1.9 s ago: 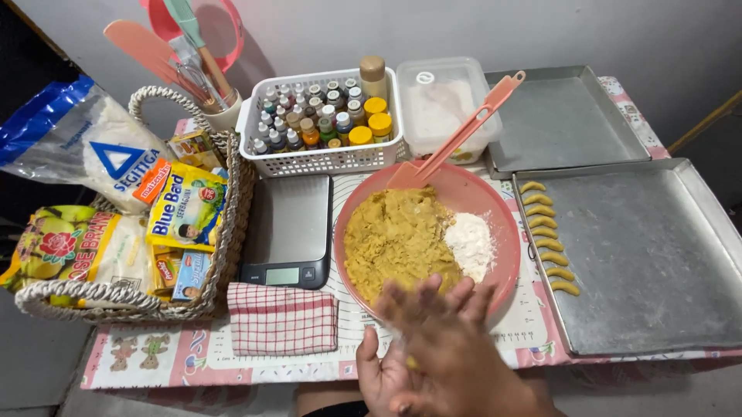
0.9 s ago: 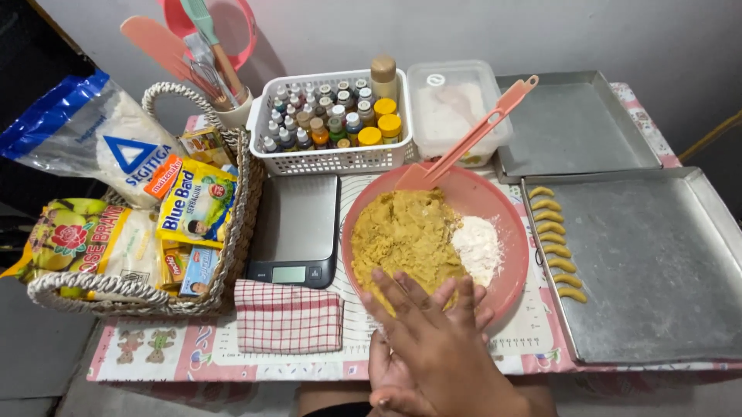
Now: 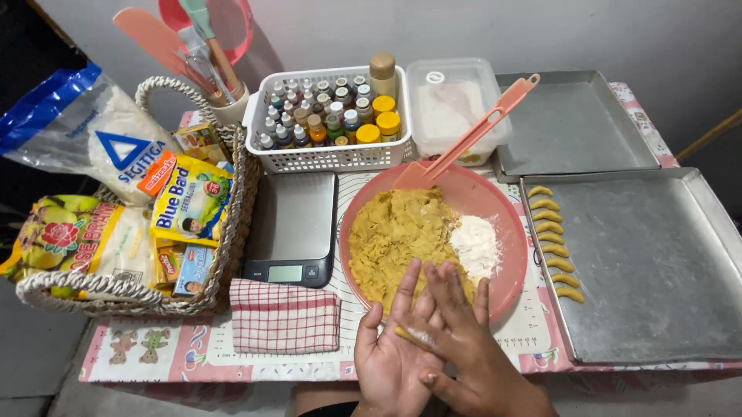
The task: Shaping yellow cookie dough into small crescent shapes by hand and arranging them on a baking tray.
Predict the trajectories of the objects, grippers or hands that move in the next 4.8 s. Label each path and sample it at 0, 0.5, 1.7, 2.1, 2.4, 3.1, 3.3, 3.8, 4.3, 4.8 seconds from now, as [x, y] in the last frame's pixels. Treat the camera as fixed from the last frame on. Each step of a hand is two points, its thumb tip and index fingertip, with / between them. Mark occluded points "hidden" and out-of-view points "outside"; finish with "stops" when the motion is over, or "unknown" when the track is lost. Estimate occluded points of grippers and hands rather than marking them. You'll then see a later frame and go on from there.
yellow dough crescent: [408, 335] [412, 366] [420, 343] [415, 336] [418, 332] [432, 329] [436, 330] [534, 317] [577, 308] [576, 308]
left hand: [378, 302]/[418, 259] [382, 301]/[451, 276] [396, 316]/[441, 277] [396, 312]/[447, 284] [406, 314]/[450, 282] [414, 343]/[458, 277] [417, 341]/[464, 280] [430, 342]/[478, 280] [402, 298]/[406, 244] [379, 277]/[387, 240]
right hand: [419, 375]/[396, 313] [407, 385]/[377, 369] [433, 345]/[421, 307] [423, 356]/[420, 316] [427, 339]/[427, 317] [434, 344]/[446, 321] [442, 354]/[447, 311] [542, 332]/[545, 314] [576, 320]/[579, 310] [580, 319]/[579, 303]

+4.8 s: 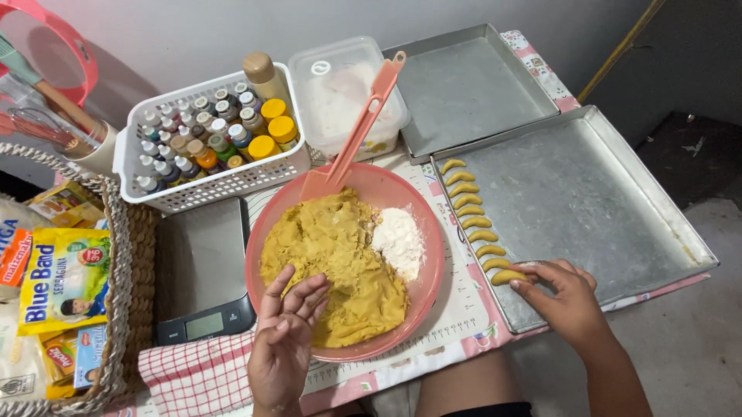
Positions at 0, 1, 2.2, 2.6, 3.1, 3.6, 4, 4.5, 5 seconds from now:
left hand: [285, 318]/[293, 268] [271, 304]/[265, 273] [299, 298]/[296, 272] [300, 297]/[298, 271] [272, 285]/[278, 262] [295, 276]/[298, 250] [297, 275]/[300, 251] [287, 278]/[291, 256] [287, 278]/[291, 257]
right hand: [514, 286]/[512, 269] [526, 288]/[523, 285] [507, 291]/[498, 290] [502, 294]/[494, 286] [345, 306]/[331, 282] [365, 267]/[354, 234] [376, 260]/[361, 229] [368, 271]/[358, 236] [360, 287]/[359, 246]

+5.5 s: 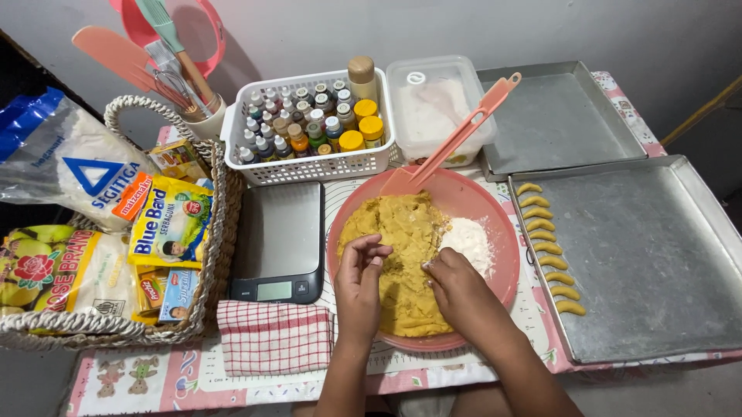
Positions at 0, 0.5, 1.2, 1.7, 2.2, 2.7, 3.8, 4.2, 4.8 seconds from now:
yellow dough crescent: hidden hidden hidden hidden hidden hidden [454, 297] [417, 321] [411, 340]
left hand: [375, 259]/[380, 240] [377, 257]/[381, 240] [378, 258]/[381, 240] [378, 259]/[381, 240] [379, 259]/[382, 240] [379, 259]/[382, 240] [375, 263]/[386, 244] [393, 268]/[415, 254] [404, 288]/[417, 269]
right hand: [432, 281]/[427, 276] [431, 274]/[425, 252] [431, 274]/[424, 264] [431, 289]/[419, 269] [440, 267]/[437, 236] [431, 275]/[422, 261] [465, 306]/[444, 283] [428, 329]/[411, 306] [437, 354]/[413, 328]

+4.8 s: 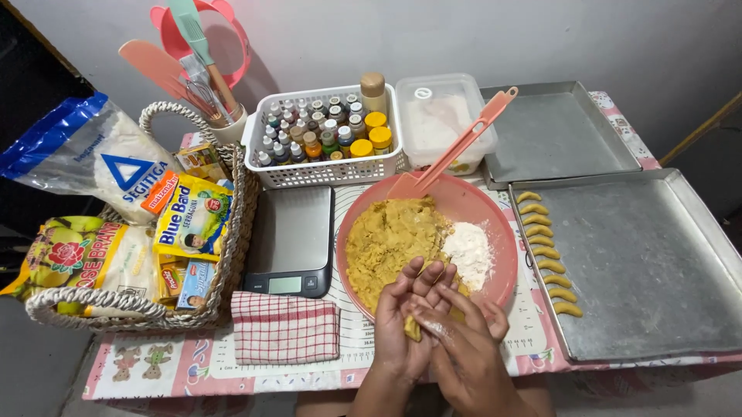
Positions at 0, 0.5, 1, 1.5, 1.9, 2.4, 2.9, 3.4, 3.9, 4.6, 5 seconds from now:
yellow dough crescent: [413, 328] hidden hidden hidden hidden [413, 283] hidden hidden hidden hidden [421, 317]
left hand: [407, 282]/[420, 264] [353, 285]/[394, 247] [349, 290]/[400, 253] [357, 265]/[393, 232] [364, 274]/[400, 236] [402, 267]/[380, 249] [389, 270]/[401, 254] [357, 278]/[422, 247] [357, 292]/[421, 254] [378, 292]/[431, 262] [377, 285]/[428, 263]
right hand: [437, 339]/[415, 314] [377, 327]/[371, 264] [384, 336]/[371, 274] [404, 290]/[386, 255] [394, 256]/[379, 219] [420, 254]/[403, 215] [403, 284]/[384, 252] [387, 325]/[367, 281] [409, 310]/[401, 253] [377, 355]/[372, 278] [456, 302]/[417, 235]

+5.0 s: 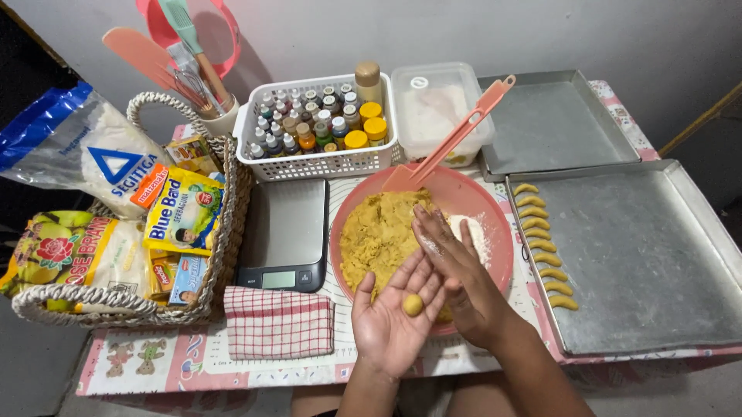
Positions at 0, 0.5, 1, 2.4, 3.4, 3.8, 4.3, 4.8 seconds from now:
yellow dough crescent: [413, 305] hidden hidden hidden [401, 333] [397, 333] [401, 336] [405, 339]
left hand: [370, 274]/[421, 252] [358, 296]/[407, 257] [362, 283]/[403, 253] [358, 297]/[434, 258] [372, 291]/[419, 259] [363, 284]/[426, 257] [376, 284]/[453, 275] [378, 288]/[446, 273]
right hand: [444, 288]/[408, 224] [370, 348]/[348, 279] [370, 368]/[348, 287] [361, 376]/[351, 283] [378, 366]/[371, 269] [398, 401]/[369, 326] [407, 396]/[383, 329] [409, 384]/[388, 311]

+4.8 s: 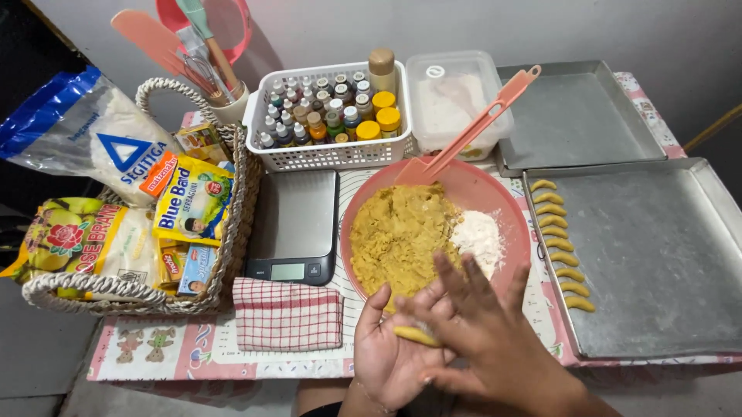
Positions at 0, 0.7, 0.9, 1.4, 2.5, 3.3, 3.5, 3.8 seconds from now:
yellow dough crescent: [416, 336] [416, 328] [420, 325] [430, 319] [605, 322] [583, 324] stops
left hand: [389, 283]/[460, 270] [391, 292]/[442, 262] [399, 295]/[443, 265] [415, 315]/[439, 255] [406, 280]/[387, 230] [416, 284]/[418, 258] stops
right hand: [419, 382]/[400, 307] [427, 338]/[415, 312] [426, 343]/[426, 306] [435, 327]/[436, 303] [601, 333]/[598, 312] [589, 335]/[586, 325] stops

